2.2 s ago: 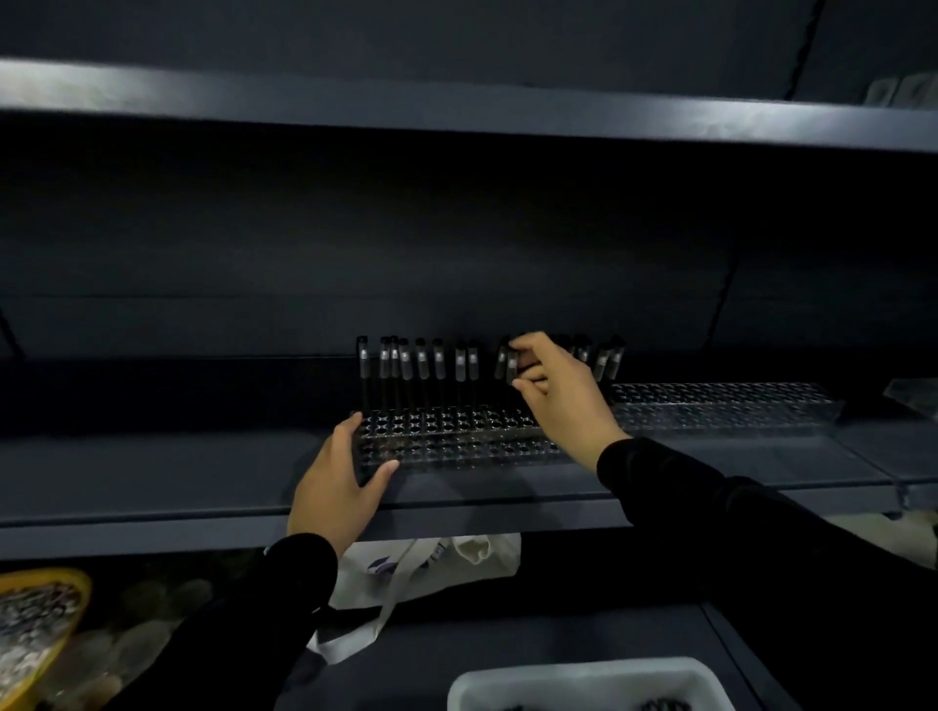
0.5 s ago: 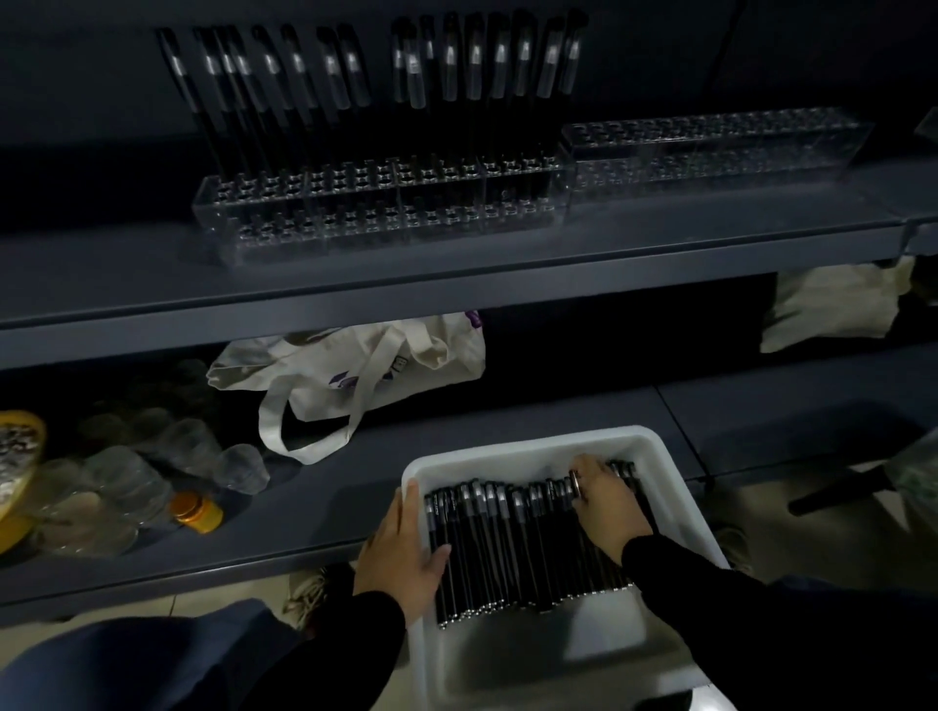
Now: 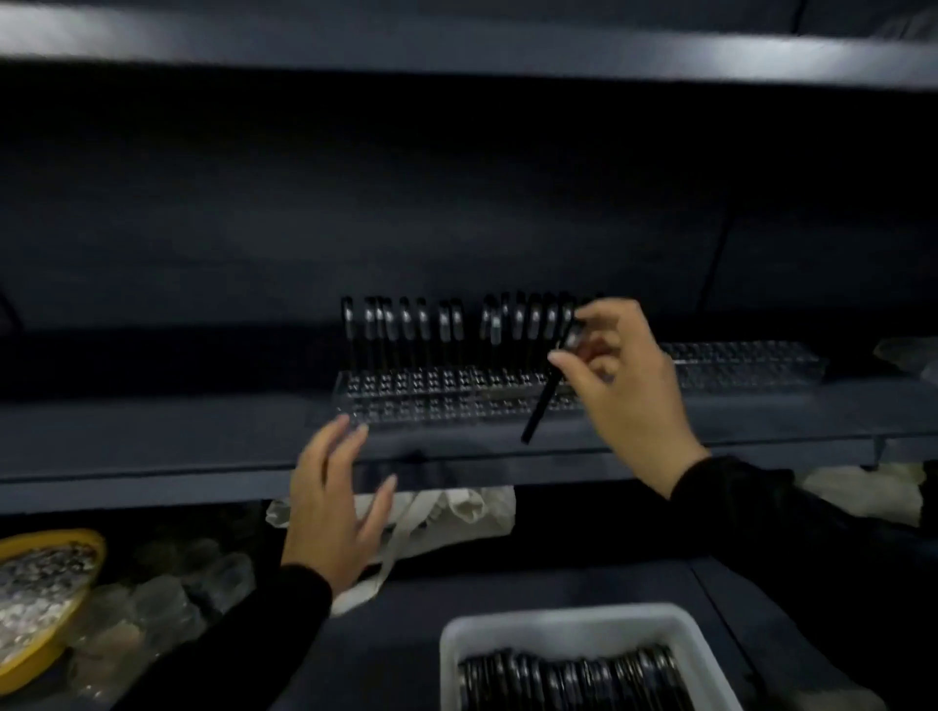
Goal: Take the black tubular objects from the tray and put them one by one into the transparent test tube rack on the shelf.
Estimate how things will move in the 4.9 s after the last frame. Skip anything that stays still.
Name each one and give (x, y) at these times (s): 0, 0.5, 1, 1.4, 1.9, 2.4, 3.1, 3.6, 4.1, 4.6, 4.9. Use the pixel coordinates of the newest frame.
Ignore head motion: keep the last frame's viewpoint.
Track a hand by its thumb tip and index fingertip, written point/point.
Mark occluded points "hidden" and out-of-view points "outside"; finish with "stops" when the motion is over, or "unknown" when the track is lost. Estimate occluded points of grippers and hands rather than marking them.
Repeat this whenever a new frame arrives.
black pen with clear cap: (554, 381) (482, 320) (483, 349) stops
black pen with clear cap: hidden hidden hidden hidden hidden hidden (573, 448) (461, 303) (468, 348) (460, 349) (460, 349)
left hand: (387, 464)/(361, 423) (380, 410)/(349, 361) (379, 410)/(346, 361) (442, 584)/(423, 515) (457, 709)/(452, 624) (456, 709)/(449, 622) (376, 457)/(353, 414) (370, 413)/(341, 364) (372, 413)/(345, 366) (453, 619)/(440, 545) (469, 706)/(447, 622)
right hand: (550, 355)/(571, 317) (464, 285)/(475, 261) (483, 327)/(476, 297) (582, 478)/(578, 453) (647, 683)/(634, 652) (630, 687)/(614, 639) (561, 418)/(569, 372) (448, 277)/(457, 236) (459, 333)/(459, 296) (578, 494)/(576, 463) (636, 668)/(630, 655)

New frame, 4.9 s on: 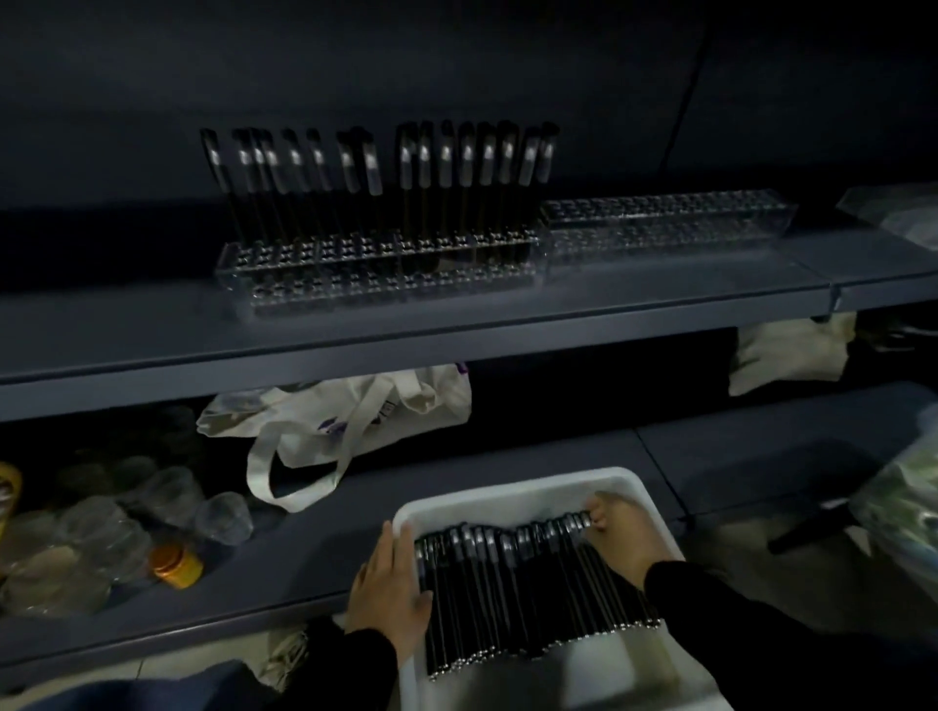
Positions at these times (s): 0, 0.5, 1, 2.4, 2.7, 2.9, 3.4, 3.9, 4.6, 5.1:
black pen with clear cap: hidden hidden (571, 532) (339, 206) (326, 211) stops
black pen with clear cap: hidden hidden hidden hidden hidden hidden hidden hidden (575, 550) (477, 300)
left hand: (428, 579)/(402, 510) (424, 579)/(400, 509) (439, 559)/(403, 499) (276, 300)/(236, 237) (279, 315)/(227, 245) (337, 426)/(310, 368) (435, 585)/(388, 519) (441, 585)/(386, 521) (430, 574)/(395, 503) (241, 332)/(220, 283)
right hand: (587, 528)/(582, 518) (583, 544)/(576, 523) (563, 510)/(551, 473) (323, 180)/(314, 137) (359, 209)/(338, 134) (459, 319)/(444, 272) (590, 554)/(592, 539) (566, 546)/(558, 526) (550, 523)/(545, 512) (447, 258)/(452, 221)

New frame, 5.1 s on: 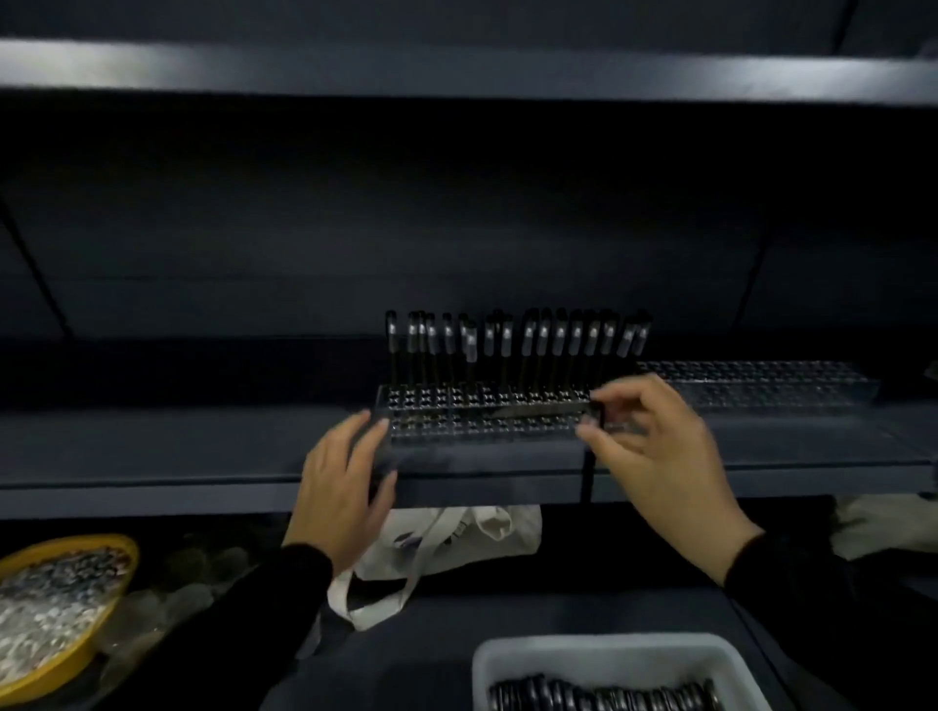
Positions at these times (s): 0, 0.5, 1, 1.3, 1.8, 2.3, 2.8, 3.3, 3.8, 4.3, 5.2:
black pen with clear cap: (589, 457) (456, 332) (456, 338) (456, 338) (450, 340) (477, 366) stops
left hand: (391, 462)/(379, 420) (398, 431)/(388, 387) (398, 433)/(388, 388) (397, 432)/(388, 389) (397, 430)/(387, 385) (395, 436)/(383, 389) outside/(461, 647) outside/(484, 623) (425, 515)/(417, 464) (407, 449)/(388, 415) (390, 429)/(385, 390)
right hand: (575, 428)/(586, 407) (446, 295)/(442, 278) (447, 299)/(445, 282) (447, 298)/(444, 283) (442, 300)/(440, 286) (502, 366)/(489, 342) outside outside unknown

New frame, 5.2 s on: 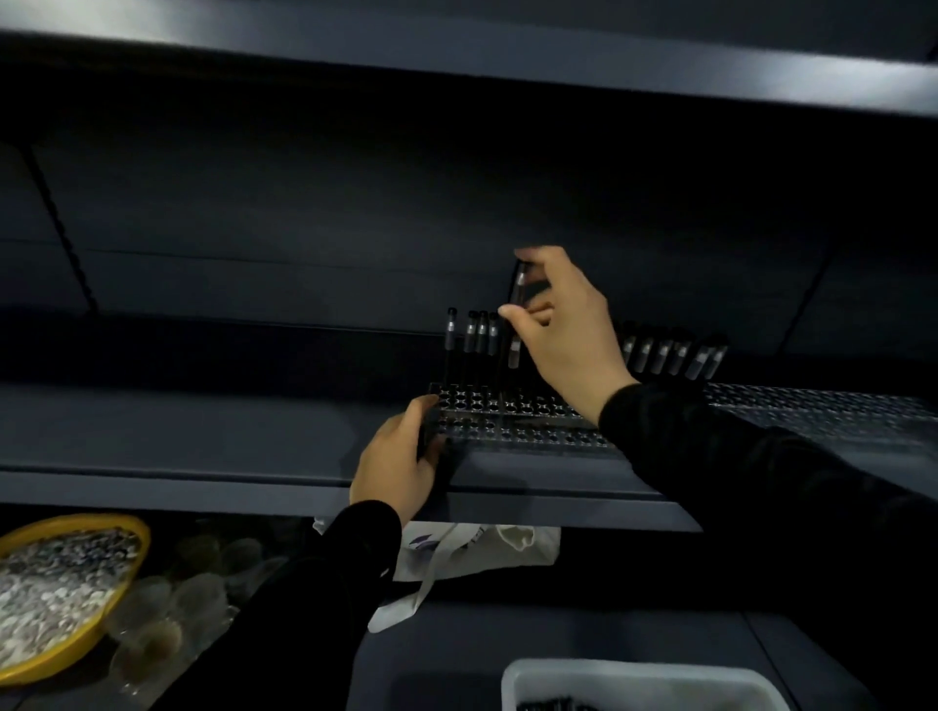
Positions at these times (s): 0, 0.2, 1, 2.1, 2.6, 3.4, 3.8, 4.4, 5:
black pen with clear cap: (510, 325) (505, 336) (505, 372) stops
black pen with clear cap: hidden hidden hidden hidden outside (499, 323) (498, 323) (489, 332) (478, 334)
left hand: (437, 435)/(433, 393) (431, 437)/(433, 397) (436, 432)/(431, 394) outside/(501, 669) outside/(509, 652) (455, 435)/(439, 382) stops
right hand: (503, 303)/(512, 250) (497, 313)/(502, 265) (491, 336)/(502, 308) outside outside/(658, 684) (497, 297)/(519, 258) (496, 280)/(505, 254) (477, 285)/(486, 268) (461, 287)/(473, 273)

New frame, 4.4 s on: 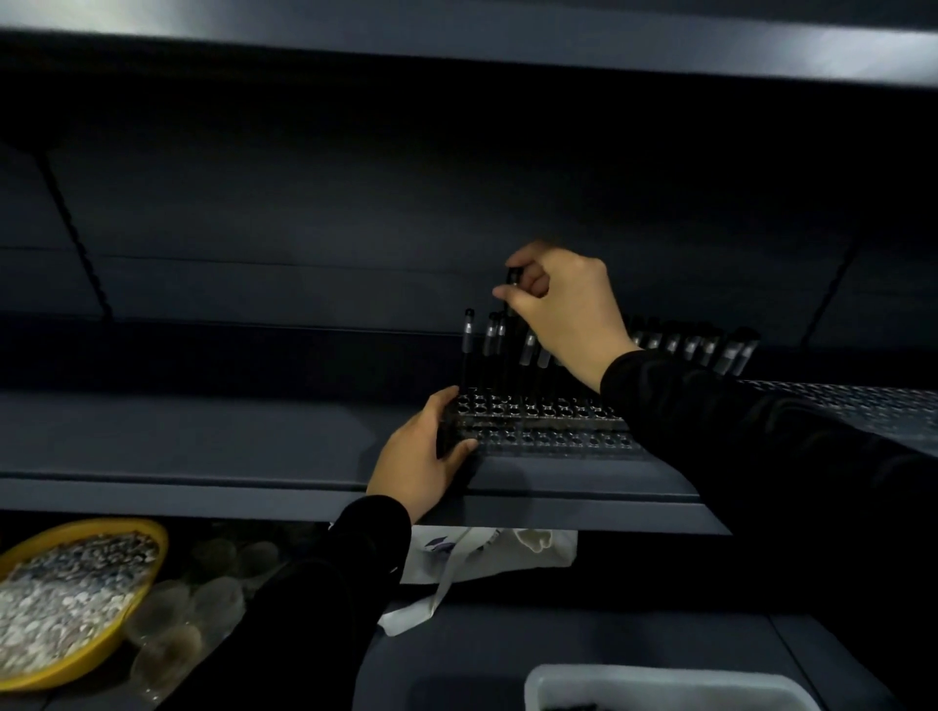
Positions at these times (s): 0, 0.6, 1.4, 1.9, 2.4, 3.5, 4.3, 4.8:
black pen with clear cap: (509, 331) (497, 333) (498, 370) stops
black pen with clear cap: hidden hidden hidden hidden hidden (504, 320) (476, 364) (479, 374)
left hand: (473, 436)/(453, 380) (473, 436)/(454, 379) (473, 437)/(455, 380) (531, 620)/(515, 554) outside/(515, 693) (485, 428)/(458, 377) stops
right hand: (495, 283)/(504, 265) (480, 285)/(491, 270) (485, 325)/(494, 319) (719, 621)/(719, 592) outside (500, 315)/(510, 245) (493, 345)/(467, 301) (516, 350)/(499, 316)

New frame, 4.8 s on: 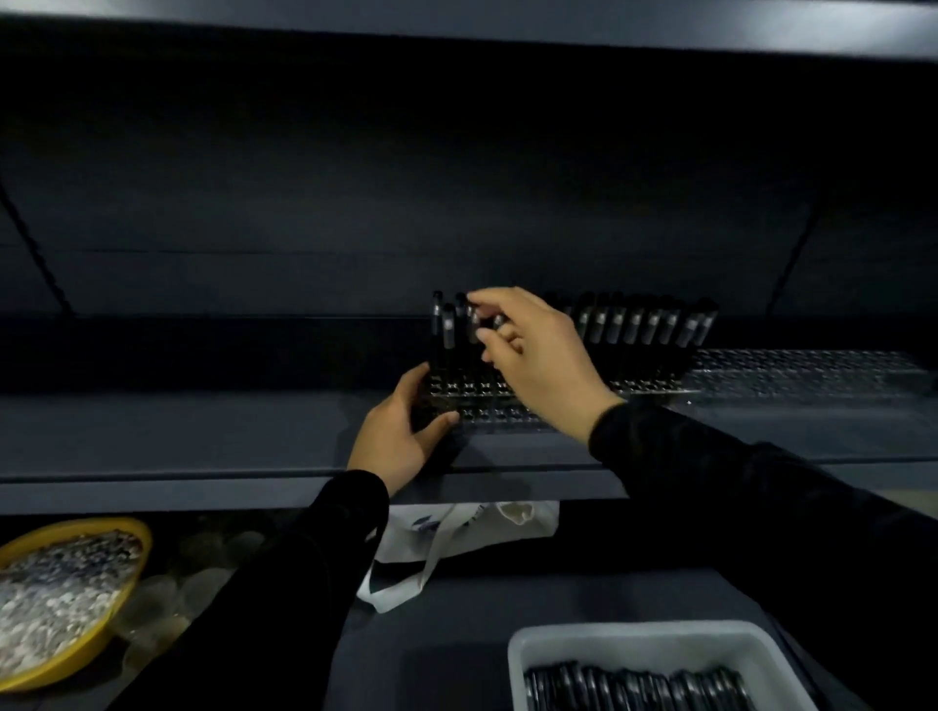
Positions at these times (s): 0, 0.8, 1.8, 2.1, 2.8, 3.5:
black pen with clear cap: hidden hidden (644, 624) (549, 371) (444, 306) (425, 326)
left hand: (453, 410)/(426, 357) outside/(496, 679) (513, 673)/(482, 591) (428, 463)/(377, 396) (445, 415)/(417, 356) (445, 414)/(416, 356)
right hand: (481, 328)/(463, 295) outside/(685, 686) (623, 597)/(604, 548) (536, 338)/(555, 262) (431, 276)/(433, 243) (401, 281)/(406, 252)

